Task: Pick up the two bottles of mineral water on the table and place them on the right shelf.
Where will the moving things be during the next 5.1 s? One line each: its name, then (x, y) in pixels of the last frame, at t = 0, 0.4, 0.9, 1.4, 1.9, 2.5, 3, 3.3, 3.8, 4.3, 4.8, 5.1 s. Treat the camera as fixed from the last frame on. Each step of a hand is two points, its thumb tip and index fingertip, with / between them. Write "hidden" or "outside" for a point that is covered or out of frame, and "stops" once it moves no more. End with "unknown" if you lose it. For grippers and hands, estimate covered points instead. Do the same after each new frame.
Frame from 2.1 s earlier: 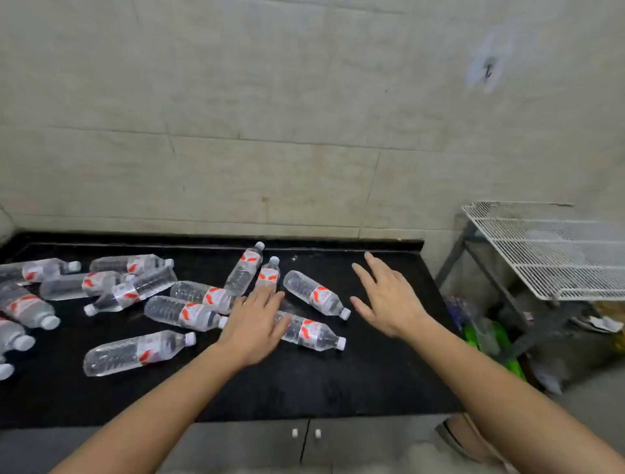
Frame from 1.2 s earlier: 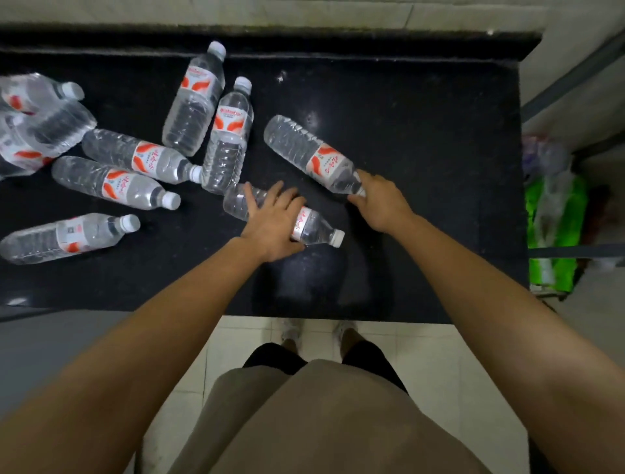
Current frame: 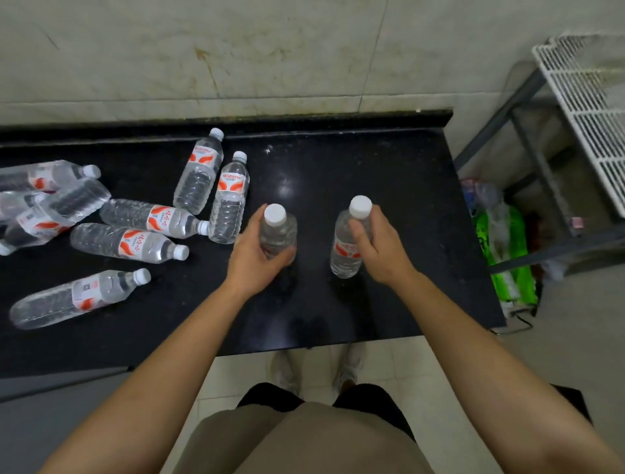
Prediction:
clear water bottle with red-white label: (278, 235) (277, 237) (434, 222) outside outside outside outside outside outside outside outside hidden
clear water bottle with red-white label: (350, 239) (358, 261) (586, 254) outside outside outside outside outside outside outside hidden hidden
left hand: (295, 249)/(270, 211) (295, 251)/(270, 217) (461, 241)/(437, 187) outside outside outside outside outside outside outside (558, 328)/(462, 299) outside
right hand: (352, 220)/(355, 213) (343, 275)/(365, 242) (529, 261)/(586, 227) outside outside outside outside outside outside outside (594, 169)/(594, 91) (348, 284)/(331, 208)

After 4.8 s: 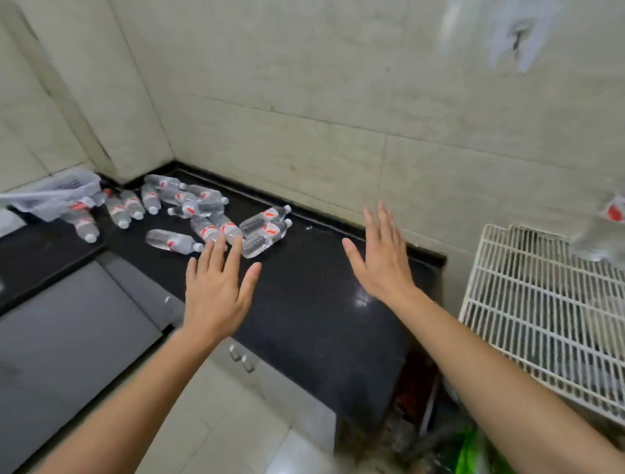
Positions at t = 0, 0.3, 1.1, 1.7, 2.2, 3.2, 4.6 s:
clear water bottle with red-white label: (173, 241) (173, 241) (173, 241) (172, 241) (179, 219) (183, 230) (208, 259)
clear water bottle with red-white label: (205, 230) (205, 230) (205, 230) (200, 226) (198, 213) (213, 229) (198, 348)
left hand: (255, 266)/(239, 243) (131, 246)/(120, 233) (174, 237)/(170, 225) (173, 254)/(185, 240) (179, 221)/(182, 207) (188, 238)/(189, 219) (232, 221)/(256, 243)
right hand: (348, 238)/(368, 206) (224, 235)/(241, 207) (213, 234)/(223, 226) (206, 247)/(218, 246) (210, 212)/(217, 208) (208, 242)/(235, 221) (244, 339)/(272, 342)

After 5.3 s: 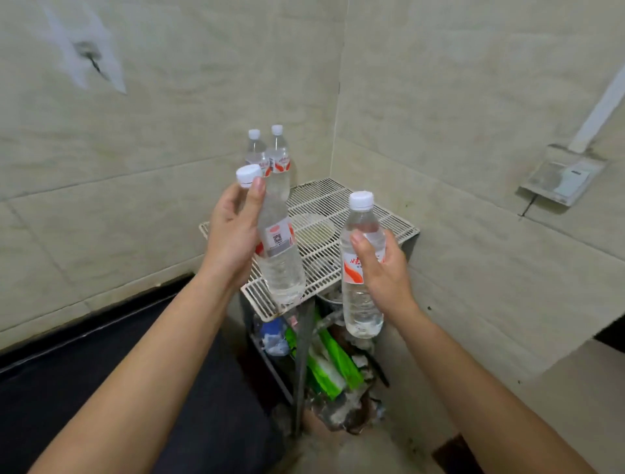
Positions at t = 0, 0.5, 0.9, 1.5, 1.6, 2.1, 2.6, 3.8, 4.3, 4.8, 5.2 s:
clear water bottle with red-white label: (271, 237) (285, 185) (294, 185) (246, 178) (239, 174) (239, 171) (235, 175) hidden hidden hidden hidden
clear water bottle with red-white label: (362, 266) (355, 187) (334, 176) (321, 167) (316, 164) (298, 155) stops
left hand: (261, 183)/(270, 185) (292, 152)/(275, 153) (302, 166)/(277, 163) (263, 177)/(241, 176) (255, 172)/(234, 172) (260, 169)/(232, 171) (254, 187)/(229, 175) (172, 275)/(119, 263) unknown
right hand: (352, 234)/(355, 234) (346, 169)/(350, 168) (332, 157)/(325, 163) (318, 150)/(314, 154) (311, 148)/(308, 150) (295, 146)/(294, 151) (298, 172)/(295, 163) (224, 235)/(213, 191) outside outside outside

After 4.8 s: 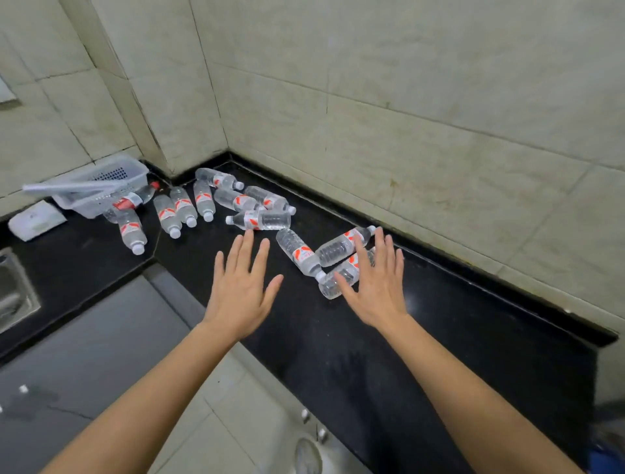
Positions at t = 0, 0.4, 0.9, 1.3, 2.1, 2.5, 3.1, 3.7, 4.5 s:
clear water bottle with red-white label: (300, 253) (300, 253) (300, 251) (290, 256) (286, 282) (287, 284) (318, 222) (444, 232) outside
clear water bottle with red-white label: (342, 277) (342, 277) (349, 266) (339, 287) (341, 318) (338, 326) (387, 279) (576, 399) hidden
left hand: (279, 276)/(262, 246) (294, 240)/(295, 212) (284, 261)/(304, 245) (289, 264)/(293, 249) (298, 285)/(286, 280) (298, 291)/(288, 290) (325, 235)/(324, 231) (452, 254)/(453, 243) outside
right hand: (339, 274)/(361, 237) (342, 239)/(364, 216) (314, 280)/(327, 272) (313, 311)/(327, 297) (321, 338)/(356, 327) (319, 320)/(362, 323) (367, 268)/(395, 281) (527, 355)/outside unknown

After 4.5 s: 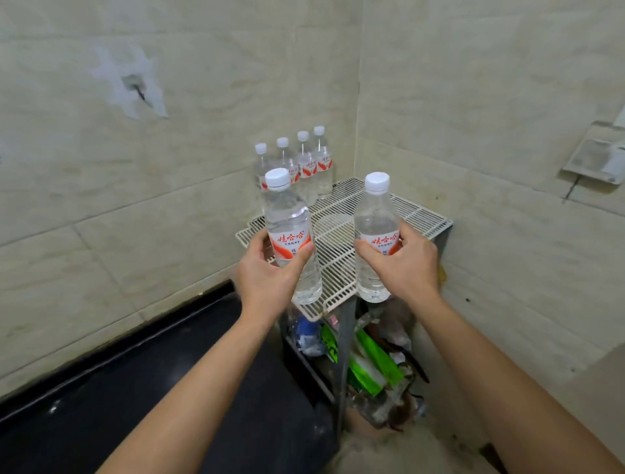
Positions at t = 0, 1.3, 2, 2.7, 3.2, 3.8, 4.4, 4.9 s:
clear water bottle with red-white label: (291, 237) (294, 185) stops
clear water bottle with red-white label: (376, 238) (324, 171) (318, 171) (326, 163) hidden hidden hidden hidden
left hand: (312, 244)/(285, 229) (311, 202)/(291, 194) (309, 202)/(289, 197) (245, 284)/(205, 282) outside outside outside outside
right hand: (359, 245)/(374, 235) (325, 201)/(323, 184) (321, 203)/(325, 185) (263, 250)/(250, 218) outside outside outside outside

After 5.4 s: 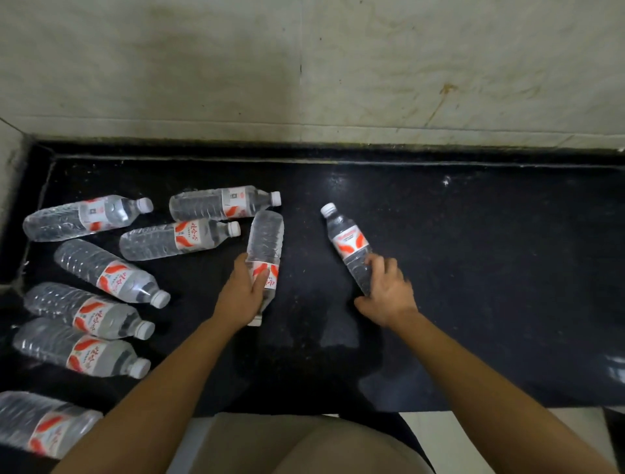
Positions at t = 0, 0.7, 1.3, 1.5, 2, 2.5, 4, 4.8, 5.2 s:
clear water bottle with red-white label: (263, 264) (245, 252) (267, 275) (245, 279) (336, 274) outside outside outside outside
clear water bottle with red-white label: (351, 249) (349, 254) (349, 274) (356, 274) (444, 315) outside outside outside outside
left hand: (265, 270)/(247, 253) (252, 266)/(219, 240) (281, 285)/(256, 252) (269, 291)/(229, 251) (352, 265)/(320, 223) outside unknown
right hand: (355, 300)/(368, 266) (339, 270)/(364, 213) (316, 292)/(356, 258) (335, 283)/(373, 253) (483, 298)/(470, 287) outside unknown

